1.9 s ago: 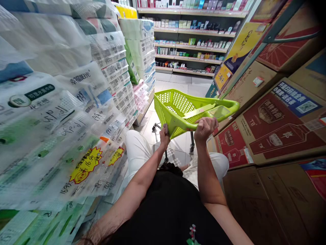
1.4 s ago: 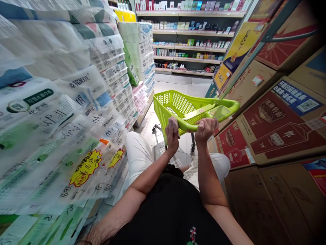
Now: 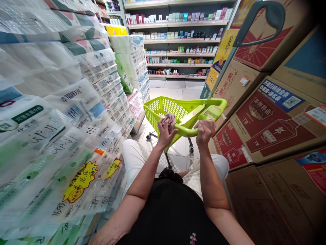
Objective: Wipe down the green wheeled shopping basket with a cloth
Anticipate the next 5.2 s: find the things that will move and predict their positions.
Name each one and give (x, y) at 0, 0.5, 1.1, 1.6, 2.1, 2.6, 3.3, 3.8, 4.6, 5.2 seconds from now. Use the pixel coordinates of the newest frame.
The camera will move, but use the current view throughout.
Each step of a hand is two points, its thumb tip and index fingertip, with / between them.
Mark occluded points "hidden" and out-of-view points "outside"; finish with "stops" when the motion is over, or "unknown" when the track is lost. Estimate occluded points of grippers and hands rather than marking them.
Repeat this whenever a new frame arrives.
green wheeled shopping basket: (180, 116) (179, 118) (179, 117) (179, 118) (179, 118) (179, 120) (179, 120) (176, 121) stops
pinkish cleaning cloth: (169, 122) (158, 128) (166, 127) (171, 127) (174, 125) (165, 122) (179, 126) (167, 130) (176, 132) (178, 134)
left hand: (177, 129)/(170, 120) (158, 122)/(158, 122) (165, 120)/(162, 117) (174, 127)/(173, 123) (174, 127)/(178, 122) (167, 123)/(166, 116) (178, 129)/(180, 121) (169, 133)/(169, 127) (178, 134)/(178, 127) (177, 135)/(178, 129)
right hand: (201, 126)/(194, 130) (201, 126)/(194, 131) (202, 125)/(195, 130) (202, 126)/(195, 130) (210, 125)/(203, 130) (199, 126)/(197, 132) (213, 124)/(213, 131) (211, 124)/(212, 132) stops

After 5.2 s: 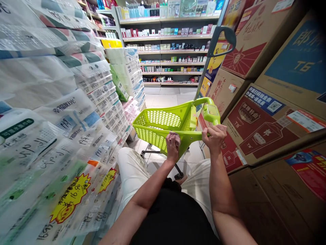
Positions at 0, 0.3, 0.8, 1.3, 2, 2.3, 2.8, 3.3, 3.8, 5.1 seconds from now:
pinkish cleaning cloth: (174, 140) (163, 140) (174, 147) (176, 148) (168, 143) (165, 141) (157, 140) (149, 138) (151, 133) (148, 139)
left hand: (173, 141)/(174, 134) (162, 142)/(164, 137) (176, 150)/(179, 146) (178, 148)/(180, 144) (168, 144)/(172, 140) (165, 143)/(168, 138) (160, 141)/(159, 137) (153, 140)/(150, 134) (154, 137)/(155, 129) (149, 142)/(147, 134)
right hand: (205, 130)/(207, 137) (205, 130)/(207, 137) (206, 129)/(208, 137) (205, 130)/(208, 137) (207, 129)/(210, 136) (209, 129)/(212, 136) (207, 121)/(206, 126) (182, 125)/(184, 129) (186, 125)/(187, 129) (189, 126)/(191, 131)

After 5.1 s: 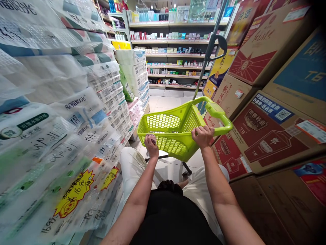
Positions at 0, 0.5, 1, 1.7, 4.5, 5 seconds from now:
pinkish cleaning cloth: (152, 140) (159, 142) (171, 141) (158, 136) (144, 140) (169, 138)
left hand: (153, 143)/(152, 135) (159, 145)/(160, 136) (170, 146)/(174, 138) (157, 142)/(161, 132) (144, 141)/(142, 138) (166, 140)/(168, 134)

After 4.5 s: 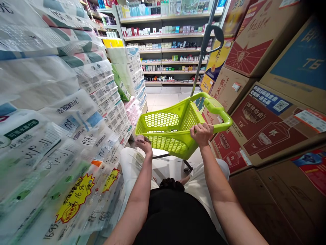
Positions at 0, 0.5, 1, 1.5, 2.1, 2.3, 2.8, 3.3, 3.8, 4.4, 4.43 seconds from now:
green wheeled shopping basket: (176, 128) (176, 128) (177, 126) (180, 123) (181, 124) stops
pinkish cleaning cloth: (143, 140) (168, 137) (154, 135) (167, 139) (155, 141) (152, 138) (153, 136) (153, 136) (151, 138) (156, 146) (159, 149)
left hand: (143, 141)/(140, 138) (164, 139)/(166, 133) (153, 139)/(156, 134) (164, 143)/(169, 137) (151, 144)/(154, 139) (151, 143)/(154, 137) (153, 140)/(156, 136) (152, 139)/(157, 136) (153, 143)/(152, 138) (157, 151)/(156, 142) (158, 152)/(158, 143)
right hand: (194, 128)/(194, 132) (193, 128)/(194, 132) (196, 123)/(197, 128) (183, 130)/(181, 130) (169, 133)/(170, 139) (172, 134)/(173, 140) (182, 135)/(184, 142) (184, 136)/(186, 142) (185, 136)/(187, 143) (182, 135)/(183, 142) (182, 135)/(183, 142)

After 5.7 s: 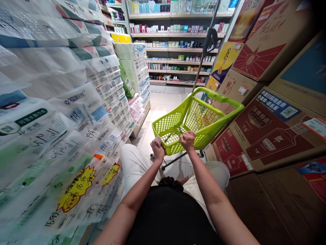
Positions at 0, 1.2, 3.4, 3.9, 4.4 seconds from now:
green wheeled shopping basket: (187, 125) (194, 127) (194, 128) (192, 127) (188, 128)
pinkish cleaning cloth: (159, 142) (164, 154) hidden (162, 148) (159, 145)
left hand: (159, 145)/(159, 143) (167, 153)/(168, 150) unknown
right hand: (182, 136)/(182, 142) (182, 136)/(182, 142) (175, 147)/(175, 152) (178, 151)/(181, 157) (180, 147)/(180, 153)

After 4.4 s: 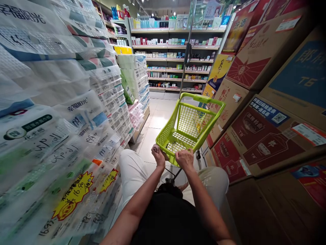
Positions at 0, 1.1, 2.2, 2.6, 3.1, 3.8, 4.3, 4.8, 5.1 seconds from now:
pinkish cleaning cloth: (158, 150) (155, 147) (163, 141) (165, 129) (164, 137) (170, 147) (173, 149) (172, 147) (169, 145)
left hand: (159, 147)/(157, 147) (160, 150)/(158, 148) (161, 147)/(166, 140) (164, 134)/(166, 128) (165, 142)/(166, 138) (171, 149)/(169, 140) (170, 150)/(172, 143) (171, 150)/(173, 143) (168, 147)/(169, 142)
right hand: (178, 151)/(178, 157) (183, 152)/(185, 160) (182, 152)/(183, 158) (181, 153)/(182, 159) (176, 151)/(177, 157) (186, 154)/(186, 160) (188, 154)/(189, 161) (190, 156)/(192, 161) (184, 156)/(185, 163)

